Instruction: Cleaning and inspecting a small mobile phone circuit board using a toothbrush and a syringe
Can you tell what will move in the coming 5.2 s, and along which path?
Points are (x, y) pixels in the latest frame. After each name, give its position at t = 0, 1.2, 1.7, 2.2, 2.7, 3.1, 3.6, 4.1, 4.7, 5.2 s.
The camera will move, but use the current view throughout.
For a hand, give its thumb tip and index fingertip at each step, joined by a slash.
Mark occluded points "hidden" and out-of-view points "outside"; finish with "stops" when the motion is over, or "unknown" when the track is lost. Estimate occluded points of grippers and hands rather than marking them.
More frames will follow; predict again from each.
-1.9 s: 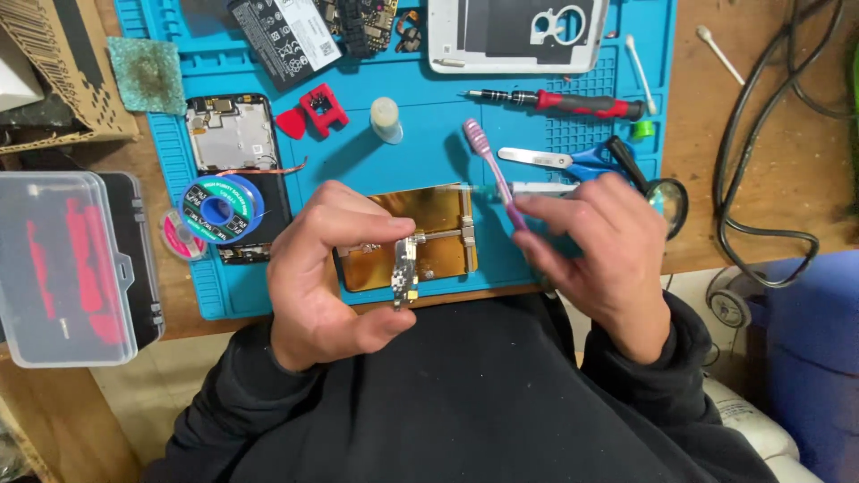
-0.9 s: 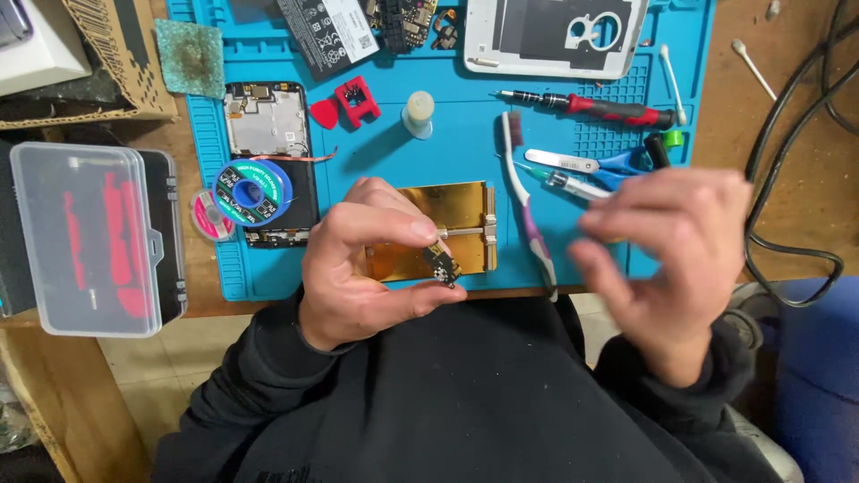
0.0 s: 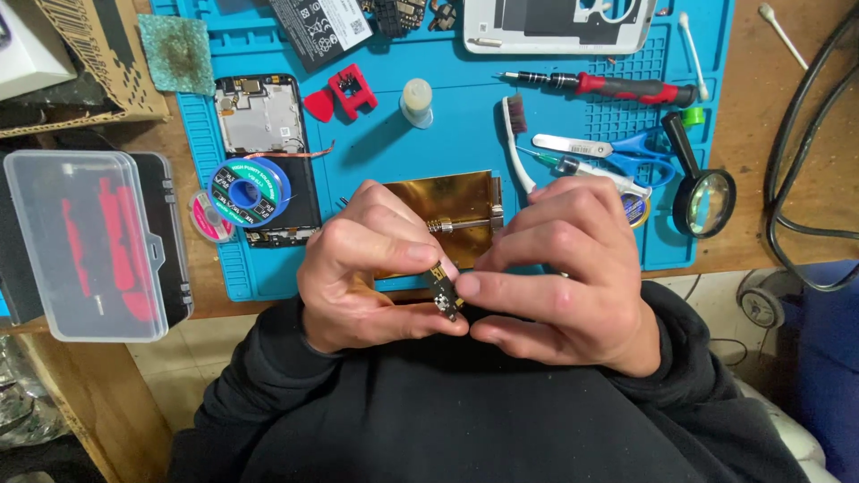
small black circuit board: (444, 291) (479, 328) (481, 313) (486, 317) (487, 322) (486, 328) (490, 329) (497, 329) (510, 334) (514, 331)
left hand: (466, 331)/(419, 259) (491, 375)/(485, 281) (485, 358)/(488, 275) (485, 363)/(490, 277) (494, 374)/(486, 281) (498, 377)/(484, 284) (502, 366)/(485, 289) (473, 329)/(462, 305) (464, 331)/(475, 331) (465, 333)/(473, 329)
right hand: (477, 330)/(461, 281) (507, 340)/(535, 375) (505, 323)/(527, 360) (497, 331)/(537, 355) (506, 334)/(524, 341) (508, 330)/(499, 335) (511, 336)/(503, 341) (544, 303)/(544, 324) (551, 294)/(558, 323) (550, 306)/(562, 329)

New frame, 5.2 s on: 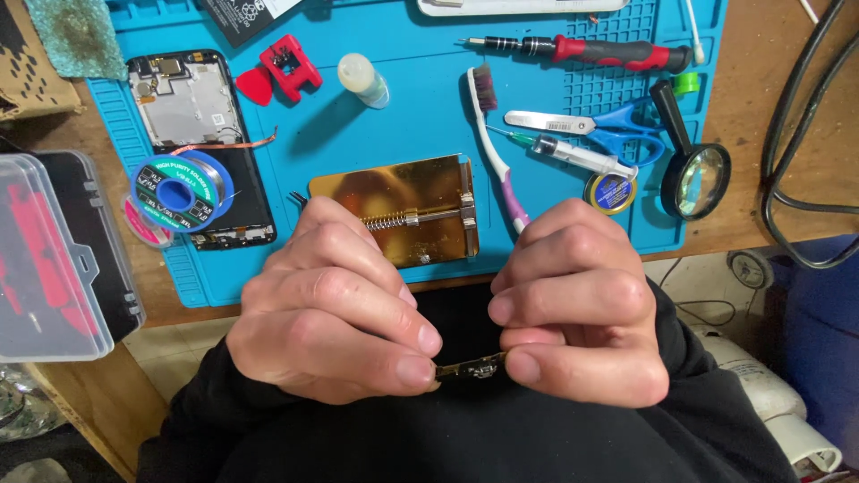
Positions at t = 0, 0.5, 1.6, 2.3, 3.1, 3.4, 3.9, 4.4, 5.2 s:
small black circuit board: (471, 366) (468, 367) (468, 370) (465, 361) (455, 348) (455, 348) (456, 341) (449, 340) (446, 347)
left hand: (410, 378)/(425, 364) (403, 359)/(424, 364) (387, 361)/(426, 375) (404, 368)/(422, 358) (416, 356)/(407, 326) (418, 360)/(411, 327) (419, 353)/(413, 332) (409, 356)/(406, 338) (407, 369)/(412, 343)
right hand: (515, 332)/(527, 360) (518, 330)/(527, 365) (512, 335)/(526, 366) (505, 322)/(522, 356) (504, 346)/(492, 327) (504, 348)/(496, 329) (490, 335)/(482, 312) (490, 346)/(484, 305) (486, 353)/(484, 311)

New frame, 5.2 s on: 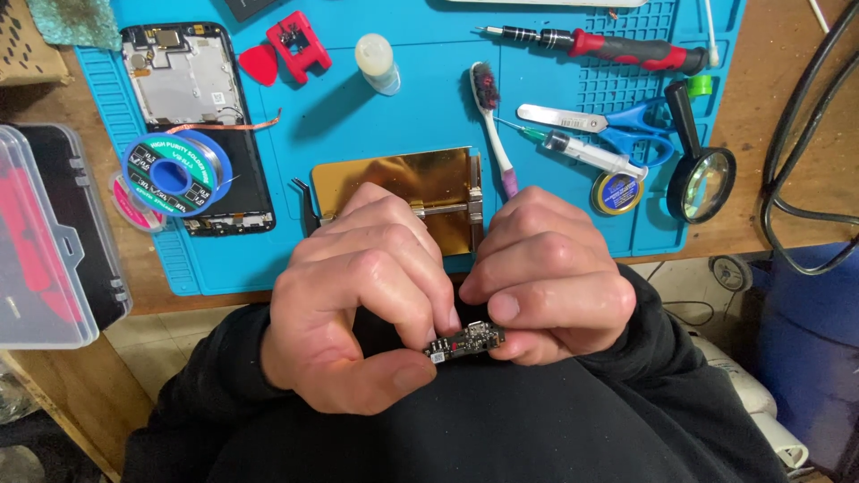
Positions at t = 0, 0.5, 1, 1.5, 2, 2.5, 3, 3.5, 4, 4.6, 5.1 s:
small black circuit board: (463, 342) (460, 321) (468, 287) (444, 262) (457, 291) (462, 299) (464, 300) (468, 298) (456, 277) (440, 262) (416, 221)
purple and white toothbrush: (505, 168) (505, 168) (505, 168) (505, 168) (505, 168) (505, 168) (505, 168) (505, 168) (505, 168) (507, 180) (619, 189)
clear syringe with green needle hub: (588, 153) (588, 153) (588, 153) (596, 157) (664, 259) (648, 283) (639, 285) (632, 278) (628, 145) (575, 144) (575, 144)
left hand: (430, 365)/(427, 338) (425, 314)/(430, 280) (478, 326)/(474, 236) (456, 304)/(432, 219) (470, 321)/(457, 244) (471, 327)/(463, 253) (470, 327)/(465, 259) (476, 322)/(469, 257) (458, 308)/(458, 233) (454, 291)/(430, 223) (445, 245)/(384, 189)
right hand: (502, 349)/(499, 307) (474, 350)/(498, 314) (460, 315)/(479, 297) (574, 162)/(611, 146) (715, 271)/(737, 229) (702, 288)/(736, 263) (683, 291)/(730, 275) (672, 284)/(725, 270) (623, 150)/(650, 170) (512, 208)/(549, 219) (615, 243)/(597, 243)

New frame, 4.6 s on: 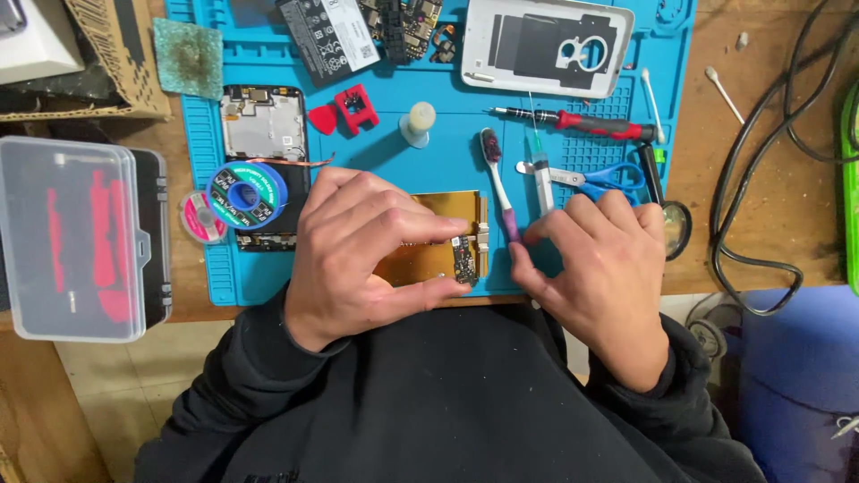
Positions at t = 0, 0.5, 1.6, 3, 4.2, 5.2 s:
small black circuit board: (464, 259) (448, 227) (436, 249) (443, 275) (439, 271) (431, 276)
purple and white toothbrush: (507, 215) (596, 218) (523, 273) (534, 289) (560, 244) (534, 289)
left hand: (475, 282)/(458, 229) (469, 246)/(425, 203) (460, 269)/(407, 226) (468, 297)/(413, 259) (467, 292)/(403, 253) (459, 306)/(401, 252)
right hand: (511, 238)/(541, 247) (594, 257)/(580, 262) (553, 284)/(555, 269) (559, 296)/(539, 285) (588, 279)/(569, 247) (549, 296)/(555, 285)

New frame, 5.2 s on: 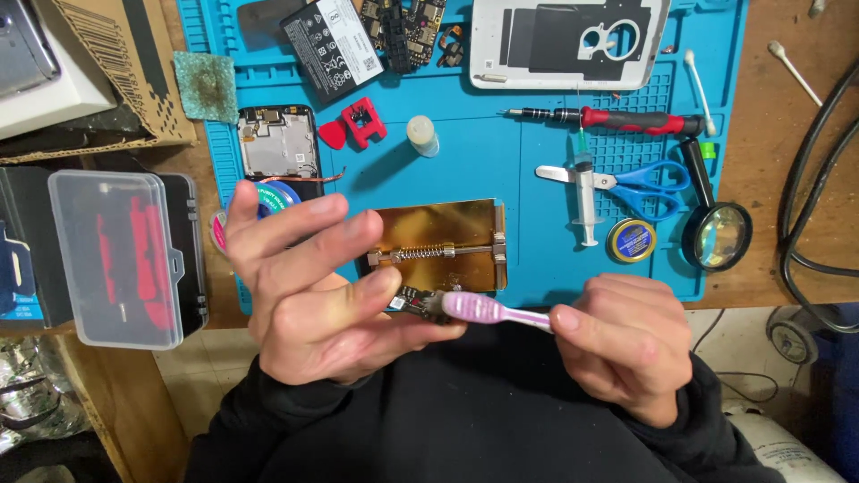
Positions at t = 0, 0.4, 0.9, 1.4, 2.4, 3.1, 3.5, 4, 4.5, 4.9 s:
small black circuit board: (420, 303) (409, 298) (443, 302) (435, 306) (457, 327) (465, 331) (441, 340) (448, 347) (459, 341) (459, 334)
purple and white toothbrush: (532, 318) (522, 317) (509, 305) (502, 306) (513, 308) (525, 304) (533, 311) (545, 318) (547, 326) (563, 299)
left hand: (455, 331)/(382, 283) (445, 330)/(372, 275) (474, 324)/(406, 275) (462, 325)/(401, 262) (468, 359)/(432, 290) (468, 367)/(425, 311) (438, 383)/(438, 297) (441, 394)/(452, 304) (454, 383)/(464, 304) (455, 376)/(460, 296)
right hand: (561, 318)/(562, 310) (551, 311)/(555, 311) (535, 309)/(541, 300) (534, 307)/(537, 301) (538, 310)/(539, 303) (548, 308)/(550, 299) (558, 308)/(557, 303) (578, 315)/(570, 310) (588, 328)/(577, 318) (606, 303)/(601, 294)

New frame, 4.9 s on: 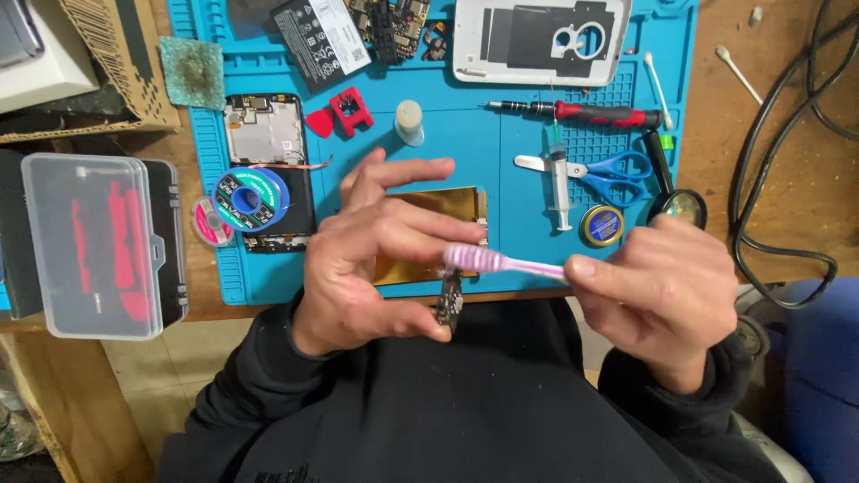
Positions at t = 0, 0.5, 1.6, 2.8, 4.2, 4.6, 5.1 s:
small black circuit board: (450, 298) (448, 284) (455, 301) (437, 317) (458, 337) (461, 334) (466, 320)
purple and white toothbrush: (544, 270) (534, 304) (566, 310) (490, 273) (524, 268) (528, 262) (535, 256)
left hand: (446, 336)/(449, 263) (445, 331)/(448, 260) (453, 338)/(460, 265) (440, 315)/(401, 308) (459, 327)/(424, 334) (462, 333)/(427, 330) (449, 306)/(432, 320)
right hand: (582, 271)/(577, 262) (570, 311)/(564, 295) (594, 293)/(599, 286) (483, 326)/(457, 302) (498, 320)/(487, 317) (501, 317)/(487, 316) (501, 313)/(488, 308)

